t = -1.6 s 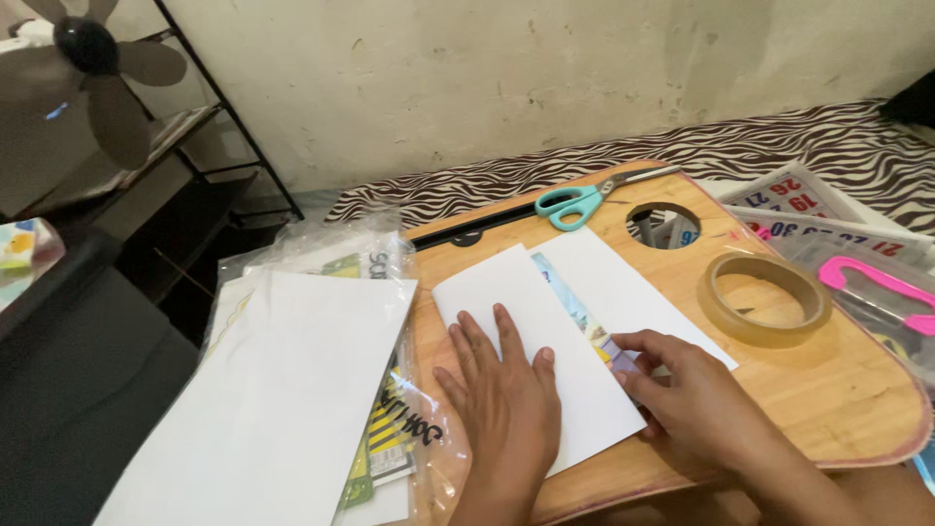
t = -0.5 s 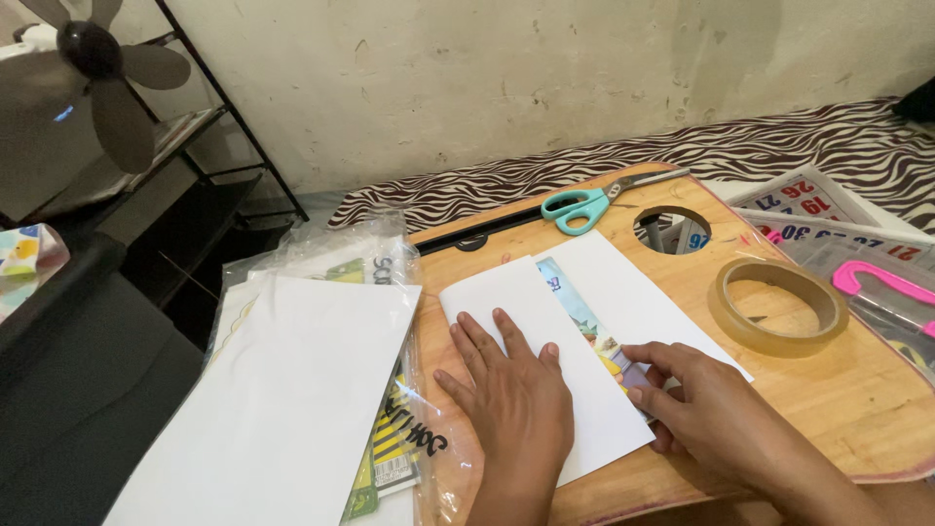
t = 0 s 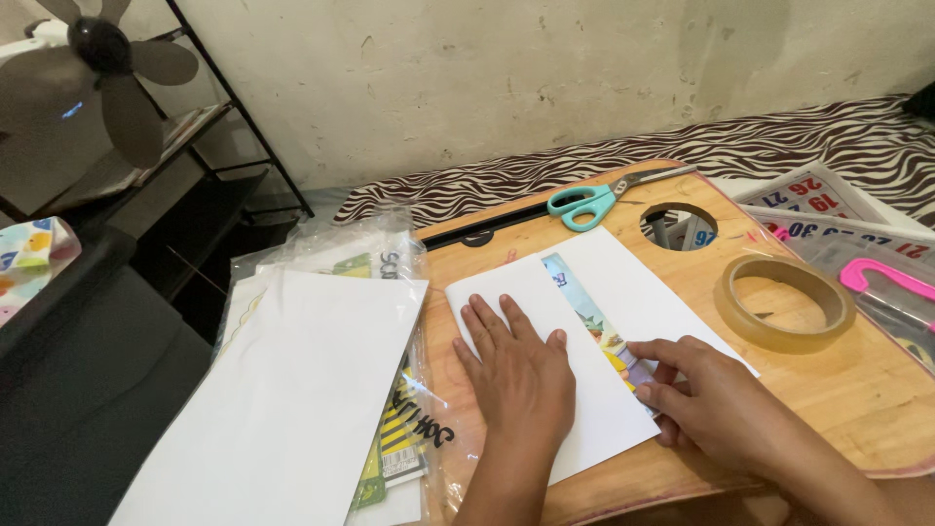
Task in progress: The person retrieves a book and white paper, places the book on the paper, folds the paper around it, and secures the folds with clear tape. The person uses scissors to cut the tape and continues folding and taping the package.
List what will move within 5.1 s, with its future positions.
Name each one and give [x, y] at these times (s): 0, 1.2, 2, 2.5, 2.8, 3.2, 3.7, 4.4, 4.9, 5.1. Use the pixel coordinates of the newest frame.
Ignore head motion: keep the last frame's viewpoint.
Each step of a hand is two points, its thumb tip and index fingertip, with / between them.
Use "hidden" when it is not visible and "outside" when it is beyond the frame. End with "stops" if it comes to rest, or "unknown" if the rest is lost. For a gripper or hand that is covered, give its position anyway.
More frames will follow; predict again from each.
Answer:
white wrapping sheet of paper: [593, 342] [590, 344] [590, 353] [598, 346] [597, 346] [596, 346] [573, 355] [552, 350] stops
left hand: [559, 334]/[498, 298] [554, 330]/[491, 296] [516, 332]/[515, 284] [586, 356]/[568, 308] [590, 360]/[565, 323] [591, 360]/[567, 323] [593, 366]/[566, 319] [570, 328]/[543, 294] [576, 343]/[542, 303] [578, 348]/[542, 303]
right hand: [630, 387]/[623, 353] [644, 400]/[634, 355] [648, 425]/[592, 375] [701, 387]/[756, 354] [697, 383]/[749, 371] [693, 343]/[767, 283] [636, 383]/[635, 367] [613, 417]/[602, 395] [627, 435]/[617, 412] [649, 439]/[647, 426]

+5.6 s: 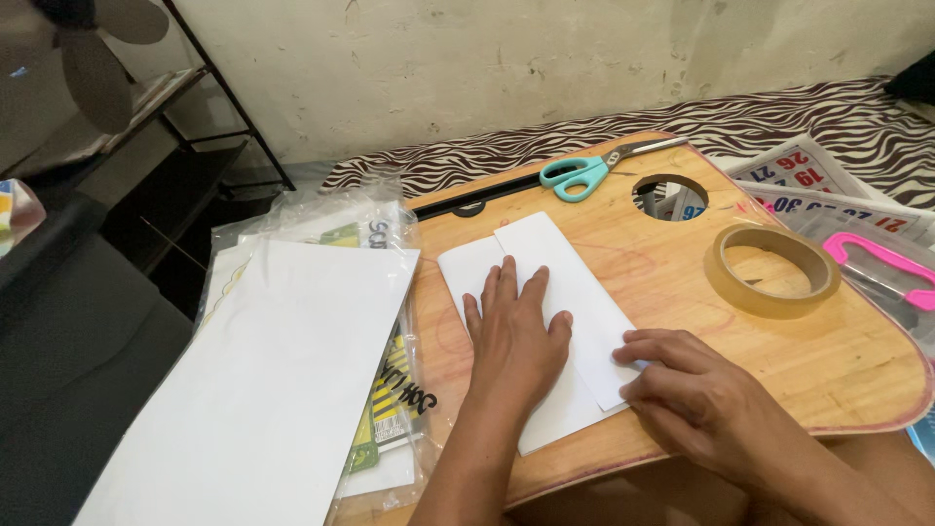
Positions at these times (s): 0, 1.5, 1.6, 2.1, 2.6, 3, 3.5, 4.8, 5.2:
left hand: [564, 319]/[538, 273] [586, 318]/[544, 261] [584, 317]/[550, 261] [576, 319]/[562, 272] [583, 329]/[552, 287] [583, 335]/[552, 287] [586, 333]/[552, 289] [534, 329]/[533, 278] [550, 357]/[516, 296]
right hand: [640, 409]/[637, 396] [661, 405]/[658, 389] [661, 407]/[660, 393] [670, 388]/[658, 375] [609, 307]/[593, 281] [577, 261]/[559, 235] [610, 296]/[591, 269] [600, 351]/[572, 318] [597, 363]/[566, 326]

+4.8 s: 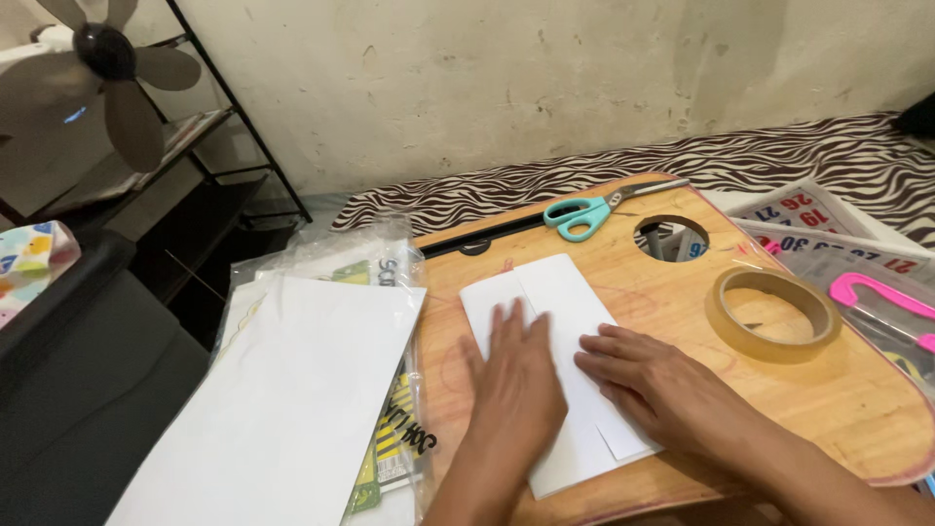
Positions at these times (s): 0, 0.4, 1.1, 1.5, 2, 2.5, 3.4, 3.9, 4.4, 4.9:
white wrapping sheet of paper: [561, 365] [551, 360] [546, 348] [533, 325] [545, 325] stops
left hand: [541, 362]/[540, 310] [556, 391]/[522, 328] [560, 380]/[550, 305] [538, 355]/[545, 306] [542, 358]/[544, 320] [532, 367]/[543, 323] [600, 446]/[578, 340] [589, 430]/[575, 342] [606, 451]/[573, 344] [604, 438]/[575, 345]
right hand: [607, 386]/[578, 351] [604, 398]/[573, 359] [601, 393]/[570, 352] [581, 367]/[558, 334] [612, 439]/[585, 401] [546, 297]/[525, 273] [637, 426]/[615, 380] [635, 419]/[625, 388] [648, 422]/[639, 400] [644, 425]/[649, 413]

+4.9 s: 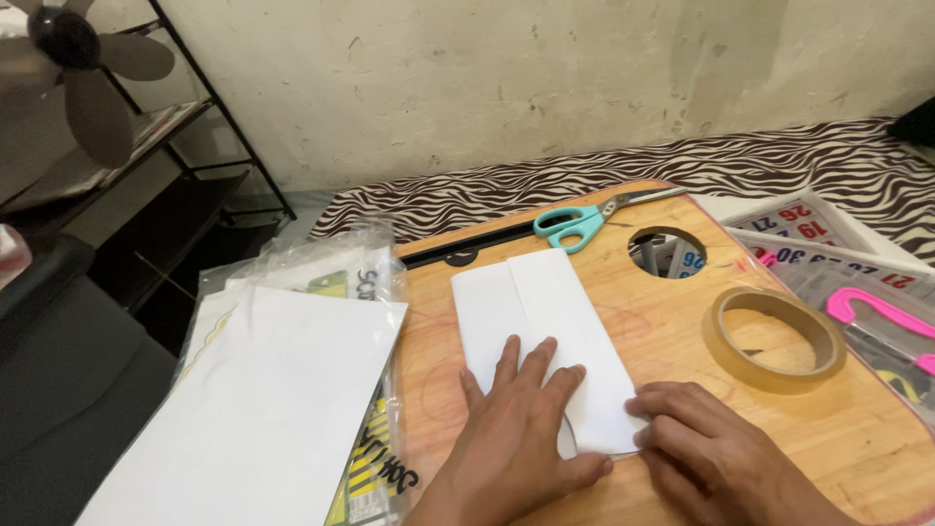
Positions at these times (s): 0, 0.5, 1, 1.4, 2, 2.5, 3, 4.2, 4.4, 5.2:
white wrapping sheet of paper: [546, 359] [543, 348] [558, 342] [558, 342] [558, 342] [558, 342] [558, 342] [544, 364] stops
roll of clear tape: [774, 339] [749, 333] [734, 325] [726, 330] [746, 324] [785, 335] stops
small piece of clear tape: hidden hidden hidden [688, 256] [557, 191] [609, 239] hidden [579, 369] [581, 376] [608, 388]
left hand: [605, 476]/[574, 370] [617, 403]/[576, 346] [656, 303]/[652, 262] [679, 266]/[666, 253] [534, 170]/[549, 194] [603, 267]/[591, 253] [413, 290]/[408, 264] [548, 368]/[519, 338] [580, 404]/[534, 331] [601, 482]/[581, 342]
right hand: [647, 458]/[653, 446] [756, 400]/[762, 356] [757, 393]/[746, 364] [749, 392]/[734, 363] [744, 382]/[746, 351] [634, 244]/[615, 254] [674, 248]/[662, 265] [582, 347]/[593, 365] [583, 358]/[583, 361] [605, 373]/[597, 369]

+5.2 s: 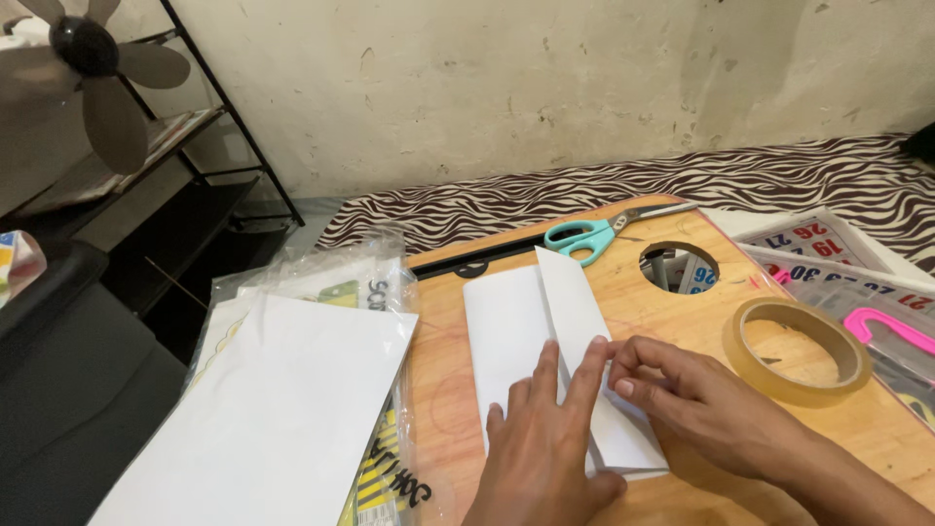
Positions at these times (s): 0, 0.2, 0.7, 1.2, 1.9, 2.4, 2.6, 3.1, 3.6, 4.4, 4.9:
small piece of clear tape: [619, 399] [612, 398] [607, 375] [568, 318] [572, 324] [564, 316] [558, 315] [553, 308] [546, 312] stops
left hand: [613, 494]/[593, 351] [626, 512]/[584, 379] [644, 507]/[569, 400] [607, 514]/[570, 410] [613, 484]/[587, 421] [600, 468]/[586, 414] [604, 471]/[587, 414] [614, 464]/[589, 402] stops
right hand: [617, 384]/[609, 379] [624, 377]/[624, 389] [625, 365]/[623, 372] [577, 301]/[574, 308] [589, 314]/[582, 326] [571, 309]/[577, 313] [561, 307]/[568, 317] [557, 303]/[564, 311] [551, 312]/[562, 312] [565, 313]/[553, 306] [582, 335]/[540, 304]

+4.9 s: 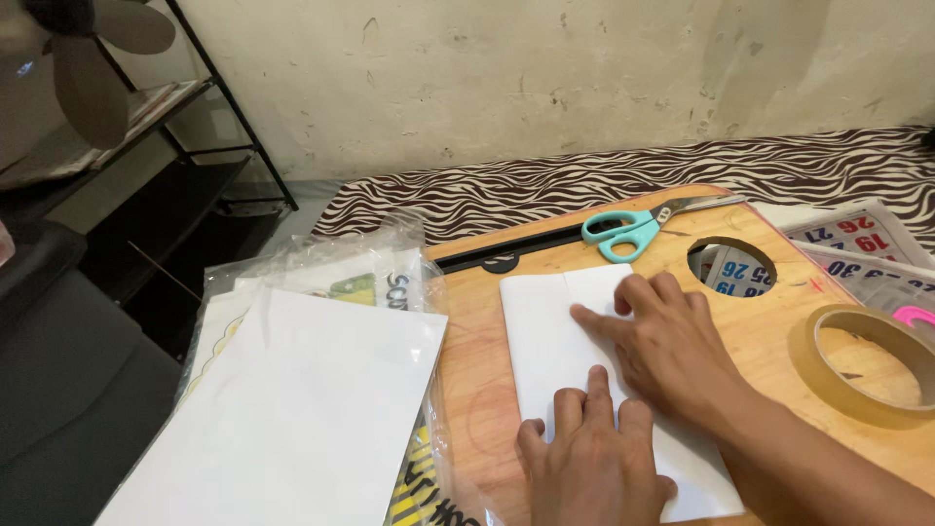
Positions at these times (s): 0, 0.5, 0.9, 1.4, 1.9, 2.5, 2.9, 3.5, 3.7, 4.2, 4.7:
white wrapping sheet of paper: [609, 386] [618, 392] [630, 400] [655, 393] [706, 384] stops
roll of clear tape: [872, 365] [872, 365] [872, 365] [872, 365] [829, 365] [881, 350] [865, 369] [831, 390] [839, 393] [836, 410] outside
left hand: [663, 491]/[630, 420] [662, 488]/[631, 419] [666, 484]/[632, 413] [645, 492]/[618, 423] [631, 447]/[618, 386] [828, 380]/[762, 303] [777, 405]/[734, 325] [739, 423]/[707, 344] [740, 429]/[710, 350] [800, 460]/[787, 371] [795, 391]/[780, 360]
right hand: [623, 344]/[574, 307] [609, 333]/[564, 305] [641, 314]/[580, 295] [649, 321]/[585, 273] [885, 420]/[864, 399] [928, 409]/outside [924, 381]/[906, 290] [903, 362]/[875, 350] [925, 341]/[894, 340] [886, 383]/[840, 351] outside/[923, 385]

